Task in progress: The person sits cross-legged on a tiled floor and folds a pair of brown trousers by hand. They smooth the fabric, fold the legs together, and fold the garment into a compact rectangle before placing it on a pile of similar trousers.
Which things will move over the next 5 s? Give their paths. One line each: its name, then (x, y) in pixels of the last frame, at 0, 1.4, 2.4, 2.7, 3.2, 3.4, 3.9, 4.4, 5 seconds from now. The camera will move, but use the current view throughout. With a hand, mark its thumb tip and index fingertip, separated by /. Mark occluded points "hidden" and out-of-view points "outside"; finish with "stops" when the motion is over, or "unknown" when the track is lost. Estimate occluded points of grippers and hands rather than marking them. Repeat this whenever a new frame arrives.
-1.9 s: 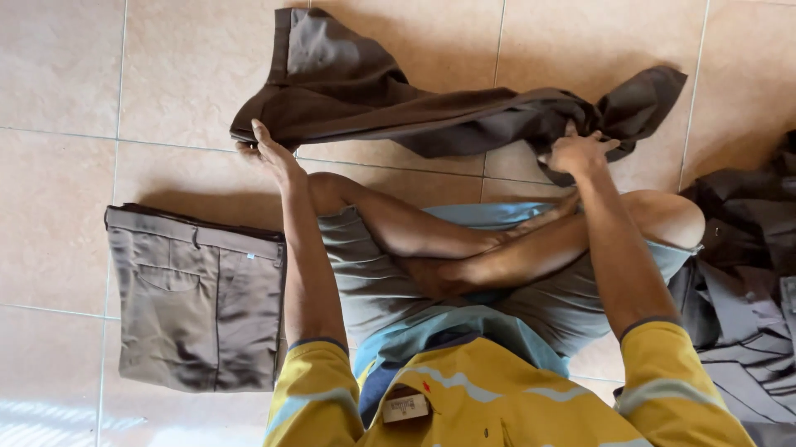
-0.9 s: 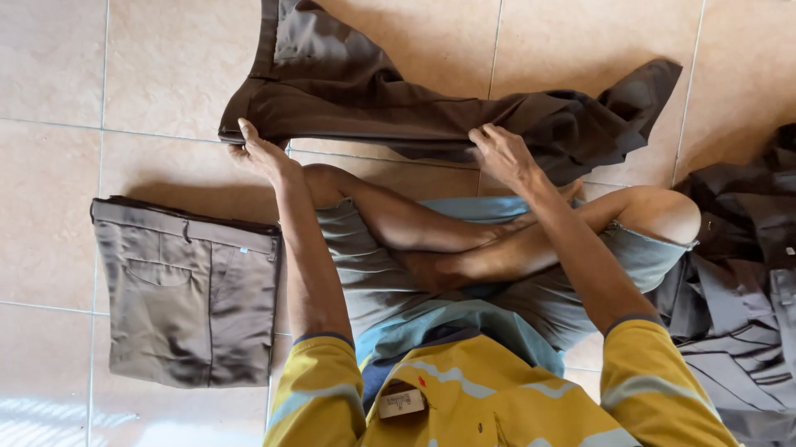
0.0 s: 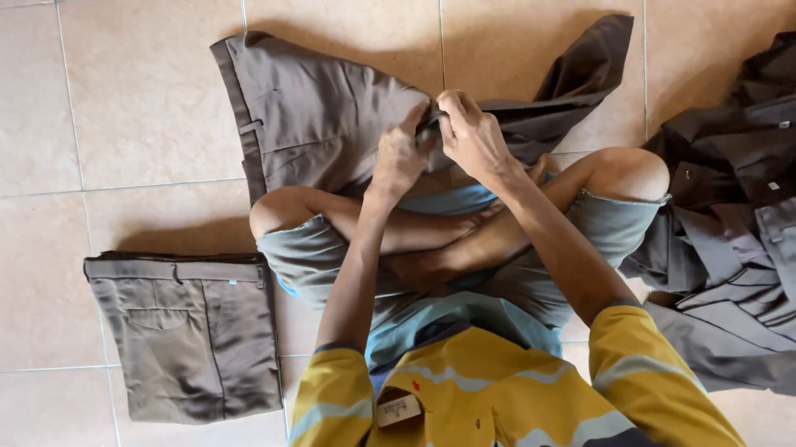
brown trousers: (379, 112) (372, 103) (363, 110) (365, 113) (370, 109) (354, 114) (357, 111) (353, 110) (340, 108)
left hand: (433, 133)/(427, 103) (271, 156)/(270, 147) (313, 120)/(306, 119) (299, 112)/(301, 120) (357, 123)/(344, 99) (344, 126)/(315, 109) (387, 172)/(371, 135) (379, 169)/(362, 133) (409, 157)/(411, 170)
right hand: (444, 111)/(441, 109) (473, 152)/(471, 128) (493, 101)/(516, 108) (498, 108)/(509, 108) (499, 106)/(512, 124) (479, 123)/(493, 128) (497, 108)/(503, 113) (496, 106)/(508, 114) (477, 90)/(484, 92)

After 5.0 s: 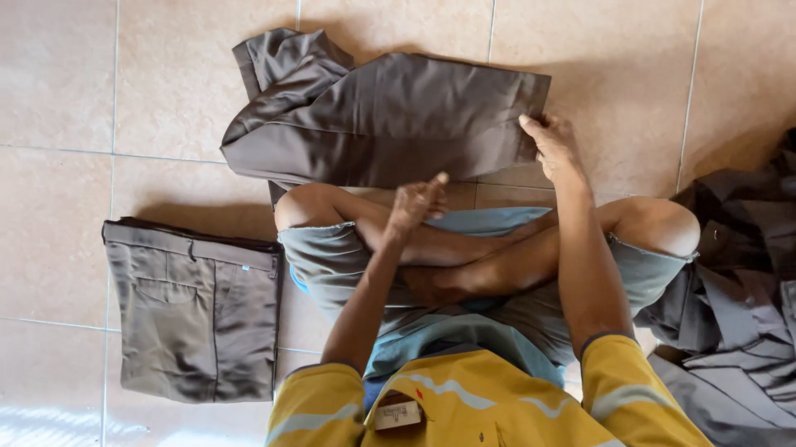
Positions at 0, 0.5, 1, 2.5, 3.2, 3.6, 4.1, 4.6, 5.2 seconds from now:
brown trousers: (379, 114) (377, 107) (388, 116) (394, 121) (391, 111) (403, 113) stops
left hand: (441, 173)/(440, 186) (364, 130)/(365, 131) (413, 171)/(404, 181) (433, 182)/(440, 177) (419, 193)/(414, 191) (386, 174)/(373, 147) (354, 150)/(339, 137) (397, 160)/(392, 131) (381, 143)/(371, 129)
right hand: (519, 118)/(524, 120) (533, 56)/(546, 58) (549, 121)/(558, 121) (609, 85)/(606, 75) (539, 134)/(552, 134) (548, 123)/(557, 134) stops

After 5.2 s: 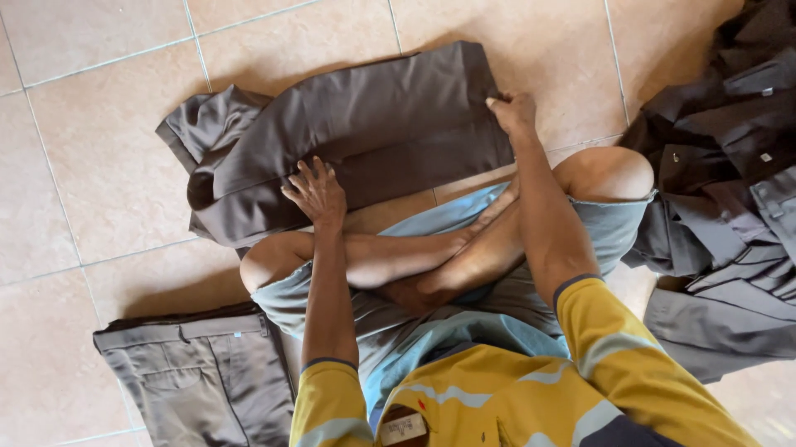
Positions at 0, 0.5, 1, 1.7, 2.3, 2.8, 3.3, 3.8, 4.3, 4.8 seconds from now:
brown trousers: (336, 140) (334, 137) (329, 136) (337, 136) (295, 151) (301, 147) (347, 133) (353, 135) (329, 144) (314, 140)
left hand: (328, 171)/(314, 160) (333, 178)/(314, 158) (338, 182)/(319, 160) (339, 179)/(320, 155) (378, 191)/(370, 163) (377, 187)/(381, 192) (397, 199)/(392, 176) (389, 186)/(384, 173) (391, 192)/(380, 177) (386, 192)/(376, 193)
right hand: (484, 100)/(494, 103) (485, 87)/(492, 75) (471, 81)/(471, 63) (486, 100)/(503, 96) (387, 94)/(399, 82) (414, 119)/(425, 118) (519, 80)/(545, 70) (464, 119)/(473, 106) (373, 137)/(366, 131) (447, 101)/(460, 101)

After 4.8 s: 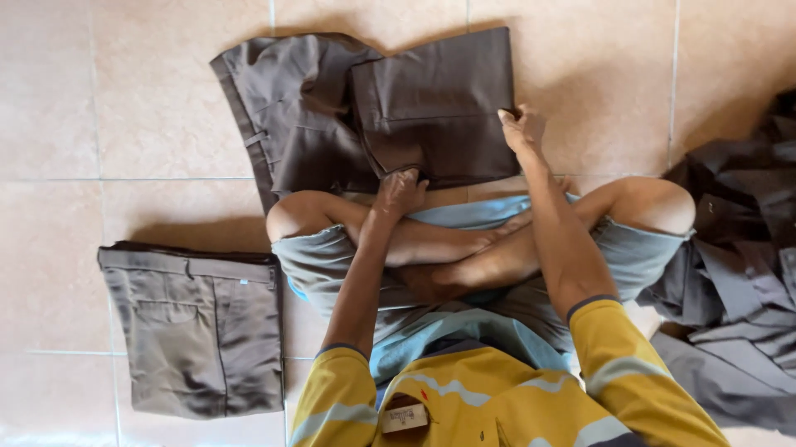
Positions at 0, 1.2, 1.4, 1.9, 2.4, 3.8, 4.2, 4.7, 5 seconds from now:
brown trousers: (367, 114) (440, 104) (440, 103) (391, 104) (381, 106) (378, 110) (379, 111) (465, 103) (413, 106)
left hand: (427, 182)/(416, 180) (474, 148)/(457, 127) (461, 161)/(442, 123) (399, 161)/(381, 122) (418, 141)/(396, 137) (403, 142)/(396, 141) (402, 146)/(395, 125) (488, 152)/(478, 131) (490, 159)/(491, 146)
right hand: (505, 108)/(516, 111) (529, 129)/(565, 104) (525, 131)/(566, 103) (461, 153)/(495, 117) (493, 125)/(498, 111) (551, 106)/(560, 116) (539, 106)/(555, 108) (656, 35)/(684, 42) (457, 34)/(468, 20)

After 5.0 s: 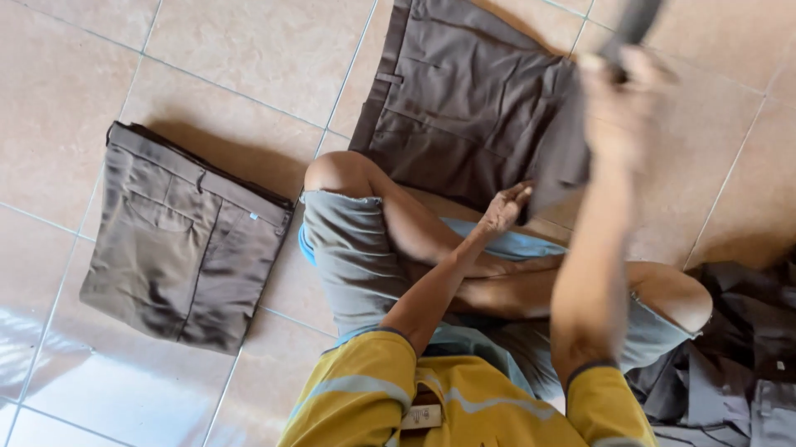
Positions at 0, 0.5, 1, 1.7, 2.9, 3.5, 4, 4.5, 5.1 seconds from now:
brown trousers: (491, 112) (466, 113) (493, 116) (488, 107) (501, 56) (512, 101) (536, 86) (530, 103) (529, 109)
left hand: (531, 192)/(535, 181) (495, 185)/(512, 179) (423, 122)/(409, 119) (397, 110)/(392, 107) (599, 72)/(613, 67) (461, 149)/(453, 140) (421, 106)/(411, 102) (441, 136)/(429, 139) (433, 116)/(422, 119)
right hand: (586, 63)/(601, 55) (542, 161)/(558, 175) (570, 152)/(573, 166) (550, 156)/(585, 142) (675, 48)/(654, 42) (501, 167)/(529, 174) (563, 169)/(579, 170) (572, 161)/(582, 177) (550, 172)/(576, 181)

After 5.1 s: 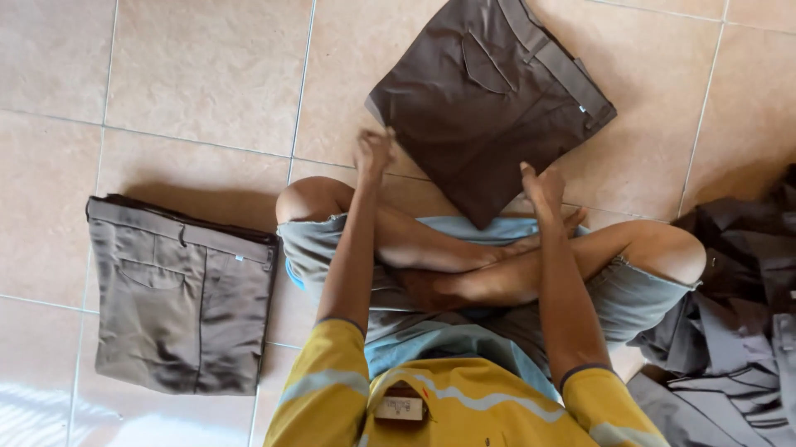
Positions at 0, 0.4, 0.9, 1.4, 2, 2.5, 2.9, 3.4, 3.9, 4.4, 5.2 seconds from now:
brown trousers: (488, 106) (489, 101) (493, 108) (488, 105) (450, 87) (450, 94) (452, 98) (475, 106) (475, 102) (472, 111) (469, 114)
left hand: (395, 133)/(386, 137) (375, 95)/(372, 96) (371, 113)/(358, 121) (440, 175)/(431, 169) (392, 152)/(376, 131) (401, 156)/(377, 126) (404, 160)/(379, 127) (439, 133)/(421, 97) (437, 128)/(418, 91) (431, 139)/(392, 100) (416, 135)/(375, 97)
right hand: (523, 161)/(553, 164) (521, 167)/(541, 175) (536, 169)/(545, 173) (523, 171)/(525, 189) (514, 154)/(524, 153) (524, 129)/(532, 130) (515, 131)/(539, 124) (492, 138)/(523, 110) (498, 143)/(527, 119) (518, 139)/(549, 114) (521, 139)/(564, 132)

